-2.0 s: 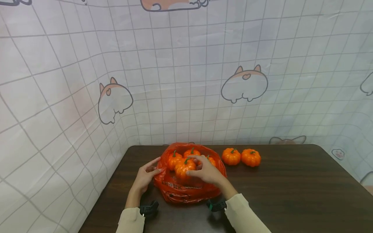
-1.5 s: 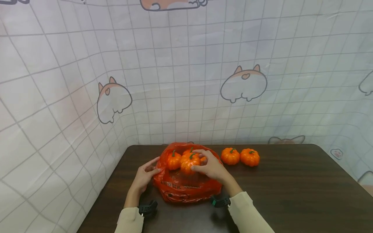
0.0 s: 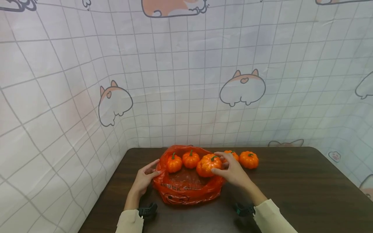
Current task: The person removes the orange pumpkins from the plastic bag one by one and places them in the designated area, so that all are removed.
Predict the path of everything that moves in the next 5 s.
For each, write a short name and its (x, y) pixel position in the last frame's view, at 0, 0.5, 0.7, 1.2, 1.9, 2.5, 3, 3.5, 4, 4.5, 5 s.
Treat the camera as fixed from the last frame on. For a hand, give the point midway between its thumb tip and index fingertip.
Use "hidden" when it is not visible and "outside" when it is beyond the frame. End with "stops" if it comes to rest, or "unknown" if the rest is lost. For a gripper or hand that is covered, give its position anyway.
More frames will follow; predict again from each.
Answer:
small orange pumpkin: (211, 165) (217, 161) (221, 159) (227, 157) (240, 151) (254, 148) (263, 149) (268, 151) (270, 156) (270, 159) (270, 159)
right hand: (211, 159) (217, 156) (221, 154) (226, 152) (239, 146) (252, 143) (262, 144) (267, 147) (270, 151) (269, 154) (269, 155)

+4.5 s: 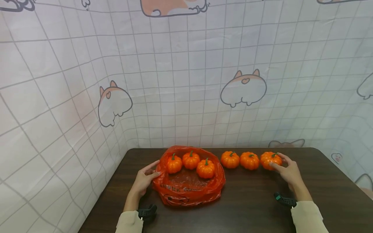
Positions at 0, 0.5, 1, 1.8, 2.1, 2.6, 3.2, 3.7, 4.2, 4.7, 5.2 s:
right hand: (270, 156) (270, 156) (270, 156) (270, 155) (270, 155) (272, 153) (247, 144) (221, 155) (211, 160) (208, 160) (207, 162)

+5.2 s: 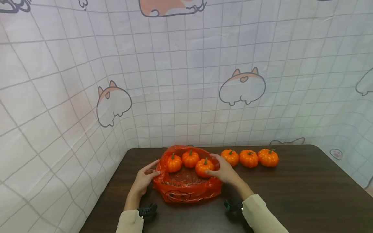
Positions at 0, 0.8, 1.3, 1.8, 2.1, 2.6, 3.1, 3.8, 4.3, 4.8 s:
small orange pumpkin: (205, 168) (202, 171) (202, 170) (204, 165) (206, 163) (208, 161) (210, 163) (224, 167) (232, 168) (239, 169)
right hand: (206, 161) (202, 166) (202, 165) (204, 160) (205, 158) (208, 157) (210, 159) (223, 163) (231, 164) (237, 164)

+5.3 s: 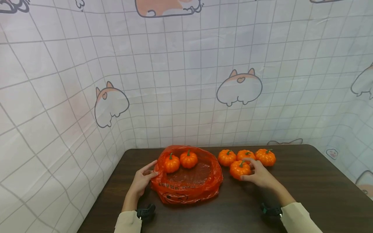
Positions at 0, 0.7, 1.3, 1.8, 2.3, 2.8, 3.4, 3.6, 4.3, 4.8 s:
right hand: (238, 167) (239, 168) (239, 168) (239, 168) (239, 168) (242, 162) (218, 164) (207, 167) (190, 159) (190, 156)

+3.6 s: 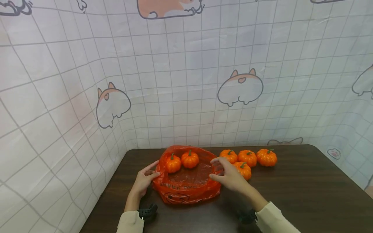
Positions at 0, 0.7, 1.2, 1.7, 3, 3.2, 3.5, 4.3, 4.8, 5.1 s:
small orange pumpkin: (190, 160) (190, 160) (190, 160) (191, 162) (196, 165) (199, 165) (204, 167) (215, 172) (224, 169) (228, 165)
right hand: (208, 167) (191, 159) (191, 156) (191, 158) (197, 160) (200, 161) (204, 163) (216, 168) (226, 166) (230, 162)

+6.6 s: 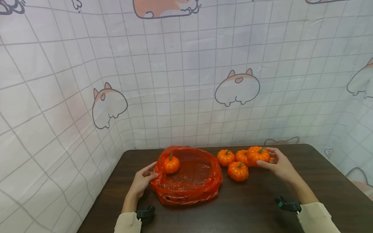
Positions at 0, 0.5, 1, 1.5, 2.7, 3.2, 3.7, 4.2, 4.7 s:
small orange pumpkin: (258, 157) (261, 162) (261, 167) (260, 170) stops
right hand: (258, 153) (260, 159) (260, 163) (260, 166) (260, 167) (261, 167) (261, 167) (262, 166) (263, 156)

